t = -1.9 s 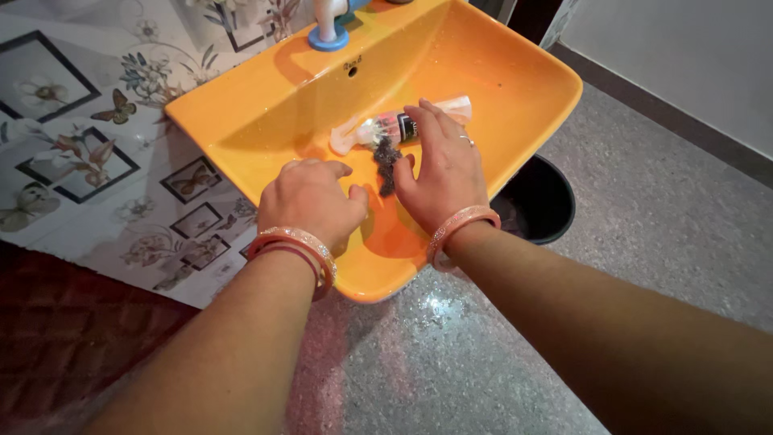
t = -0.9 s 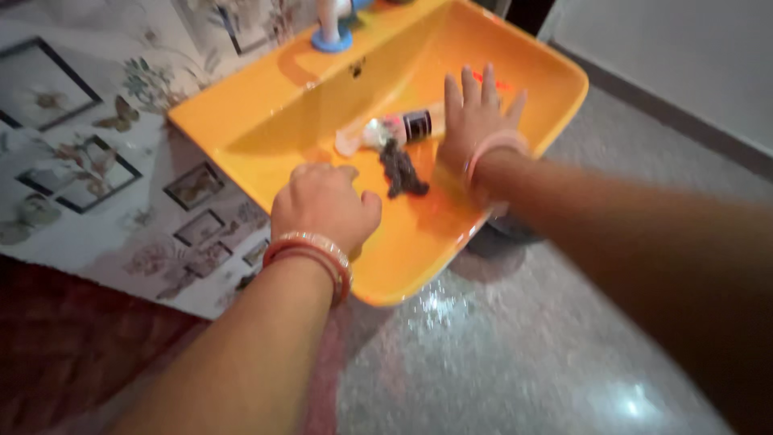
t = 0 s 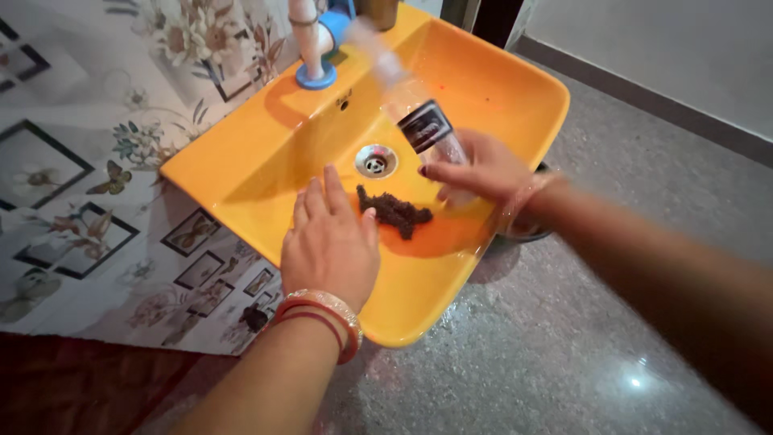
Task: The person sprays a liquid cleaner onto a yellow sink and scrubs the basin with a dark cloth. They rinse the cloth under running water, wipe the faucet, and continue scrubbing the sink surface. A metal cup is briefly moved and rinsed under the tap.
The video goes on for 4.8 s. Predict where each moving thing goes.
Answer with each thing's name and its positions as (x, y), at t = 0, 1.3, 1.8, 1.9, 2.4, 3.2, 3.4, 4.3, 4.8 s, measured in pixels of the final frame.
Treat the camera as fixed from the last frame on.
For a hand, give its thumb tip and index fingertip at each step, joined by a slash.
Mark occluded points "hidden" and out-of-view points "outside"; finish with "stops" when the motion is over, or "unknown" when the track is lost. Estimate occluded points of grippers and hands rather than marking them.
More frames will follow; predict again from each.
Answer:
clear spray bottle with black label: (423, 123) (461, 134) (423, 135) (404, 129) (371, 138) (337, 111) (343, 112) (336, 156) (356, 151)
left hand: (372, 215)/(323, 167) (405, 112)/(376, 101) (307, 153)/(291, 87) (308, 152)/(288, 84) (289, 153)/(281, 100) (306, 135)/(280, 94) (305, 138)/(268, 75) (261, 177)/(198, 133) (314, 129)/(299, 75)
right hand: (426, 172)/(438, 167) (439, 138)/(437, 85) (396, 122)/(385, 89) (378, 98)/(365, 95) (325, 137)/(320, 96) (278, 92)/(278, 94) (284, 89)/(289, 85) (260, 112)/(291, 125) (280, 117)/(317, 124)

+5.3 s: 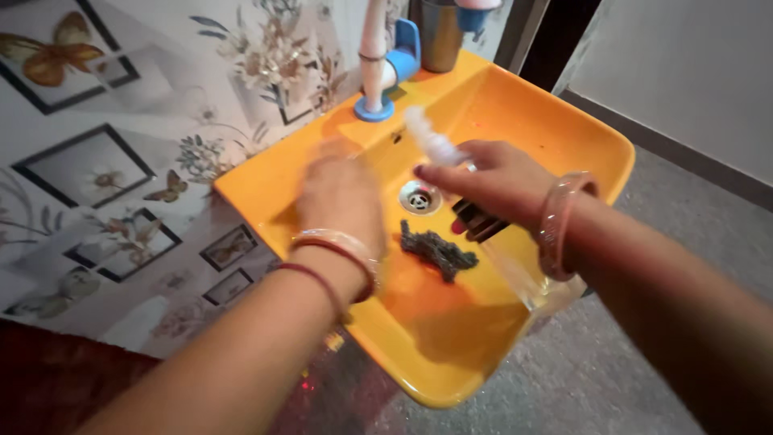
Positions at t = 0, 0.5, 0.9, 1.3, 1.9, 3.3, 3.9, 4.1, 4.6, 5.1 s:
clear spray bottle with black label: (486, 217) (534, 246) (505, 238) (440, 215) (424, 213) (412, 225) (465, 261) (480, 273) (477, 281) (518, 264)
dark scrubbing cloth: (437, 251) (416, 190) (399, 139) (351, 142) (291, 147) hidden (280, 180) (307, 218) (338, 239) (371, 272)
left hand: (357, 203)/(352, 186) (421, 319)/(468, 260) (376, 158)/(390, 133) (362, 112)/(349, 114) (265, 145)/(269, 150) (331, 106)/(328, 98) (281, 197)/(283, 175) (288, 233)/(303, 220) (318, 222)/(308, 210) (353, 271)/(352, 249)
right hand: (424, 173)/(437, 185) (472, 190)/(485, 211) (446, 186)/(452, 200) (374, 169)/(398, 185) (355, 171)/(386, 189) (346, 177)/(368, 183) (382, 240)/(411, 243) (403, 241)/(418, 255) (405, 267)/(435, 279) (452, 255)/(449, 268)

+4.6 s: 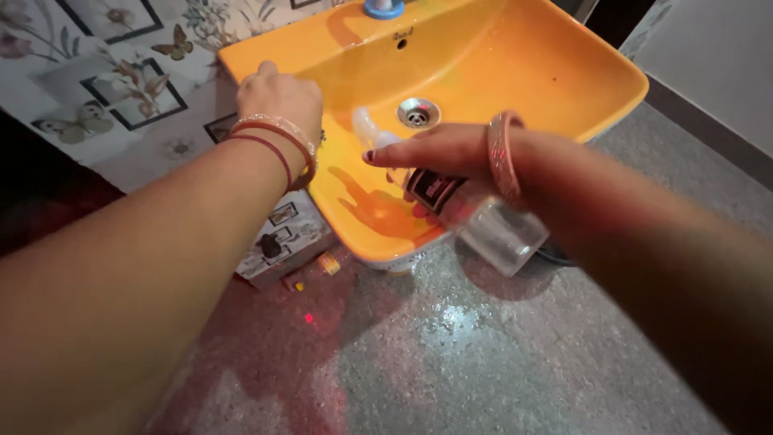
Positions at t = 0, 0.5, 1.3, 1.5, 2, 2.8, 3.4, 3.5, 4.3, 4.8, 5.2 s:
clear spray bottle with black label: (442, 188) (480, 171) (530, 133) (523, 141) (519, 134) (523, 128) (533, 112) (537, 113) (632, 131) (640, 163) (622, 169)
dark scrubbing cloth: (322, 135) (344, 167) (393, 161) (381, 152) (431, 154) (468, 124) hidden hidden hidden (456, 118) (477, 159)
left hand: (309, 121)/(302, 109) (334, 171)/(337, 152) (373, 161)/(378, 155) (363, 130)/(361, 126) (422, 145)/(436, 155) (475, 119)/(474, 118) (509, 108)/(500, 117) (514, 88)/(511, 109) (575, 104)/(574, 93) (442, 131)/(451, 118) (475, 170)/(482, 156)
right hand: (372, 158)/(406, 185) (415, 148)/(415, 168) (475, 87)/(463, 119) (467, 102)/(473, 131) (475, 87)/(469, 113) (506, 62)/(494, 96) (526, 42)/(508, 94) (536, 35)/(515, 85) (590, 66)/(591, 94) (582, 103)/(585, 123) (561, 118)/(566, 125)

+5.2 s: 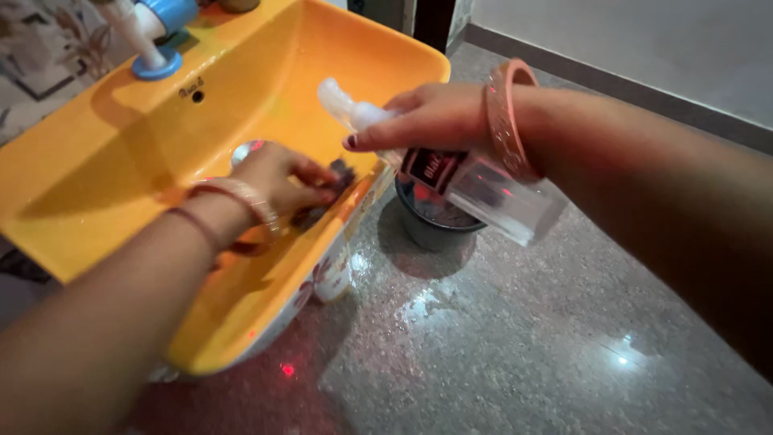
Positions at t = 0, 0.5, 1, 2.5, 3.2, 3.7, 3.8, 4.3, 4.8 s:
clear spray bottle with black label: (437, 167) (443, 173) (441, 166) (420, 129) (429, 137) (427, 144) (425, 136) (431, 132) (431, 132)
dark scrubbing cloth: (329, 190) (313, 202) (295, 212) (295, 118) (346, 54) (353, 118) (304, 114) (308, 164) (283, 164)
left hand: (329, 202)/(334, 184) (318, 193)/(296, 165) (294, 217)/(291, 192) (284, 126)/(294, 121) (355, 69)/(355, 55) (354, 127)/(354, 106) (295, 129)/(297, 120) (296, 174)/(304, 164) (277, 161)/(279, 154)
right hand: (348, 146)/(380, 137) (358, 165)/(387, 145) (345, 159)/(371, 142) (354, 96)/(386, 129) (365, 96)/(393, 114) (352, 124)/(380, 119) (352, 132)/(377, 123) (352, 134)/(380, 126) (354, 128)/(382, 116)

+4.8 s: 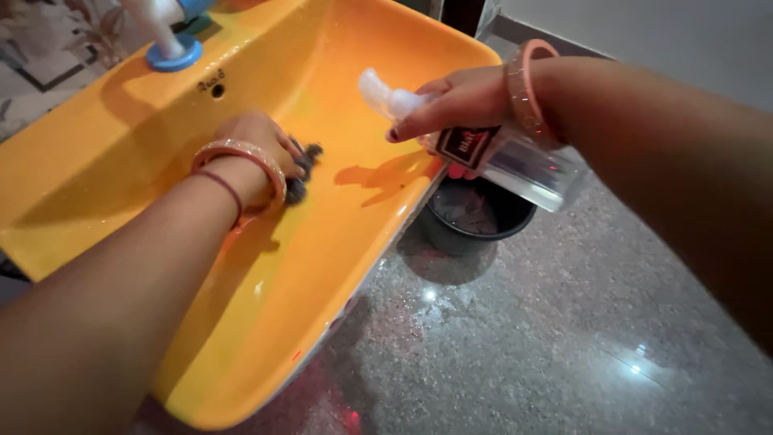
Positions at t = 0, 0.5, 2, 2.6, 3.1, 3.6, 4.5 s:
clear spray bottle with black label: (469, 143) (459, 144) (465, 151) (466, 155) (289, 117) (284, 128) (260, 90)
dark scrubbing cloth: (301, 170) hidden (392, 157) (308, 177) (195, 56) hidden hidden
left hand: (295, 167)/(297, 160) (230, 164)/(227, 151) (377, 174)/(388, 157) (293, 188)/(297, 175) (183, 57)/(172, 41) (200, 51)/(199, 60) (147, 15)/outside
right hand: (388, 139)/(413, 123) (383, 137)/(405, 122) (400, 137)/(422, 133) (381, 146)/(413, 128) (203, 51)/(230, 80) (218, 51)/(239, 84) (197, 21)/(216, 25)

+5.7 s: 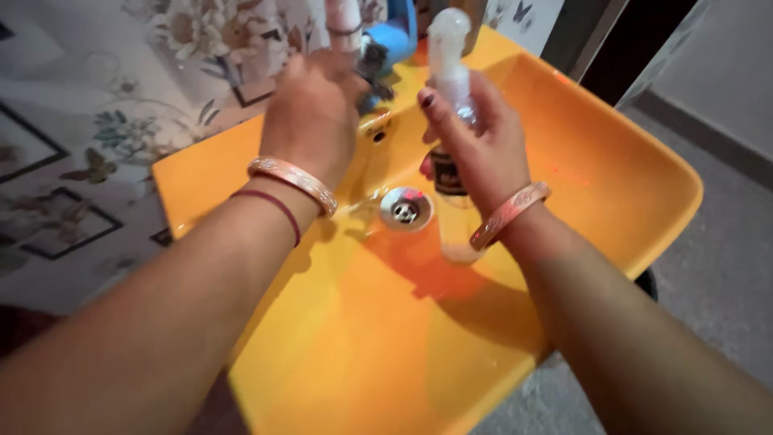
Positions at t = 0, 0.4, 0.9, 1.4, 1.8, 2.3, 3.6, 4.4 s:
clear spray bottle with black label: (453, 155) (447, 158) (466, 169) (659, 34) outside outside outside (476, 59)
dark scrubbing cloth: (373, 73) (361, 16) outside outside outside (415, 26) (393, 42) hidden
left hand: (346, 97)/(356, 81) outside outside outside (405, 5)/outside (424, 47)/(424, 28) (415, 34)/(415, 38) (444, 83)/(443, 102)
right hand: (431, 99)/(435, 92) (429, 99)/(430, 83) (432, 107)/(430, 115) outside/(526, 7) outside outside/(617, 9) outside outside/(438, 45)

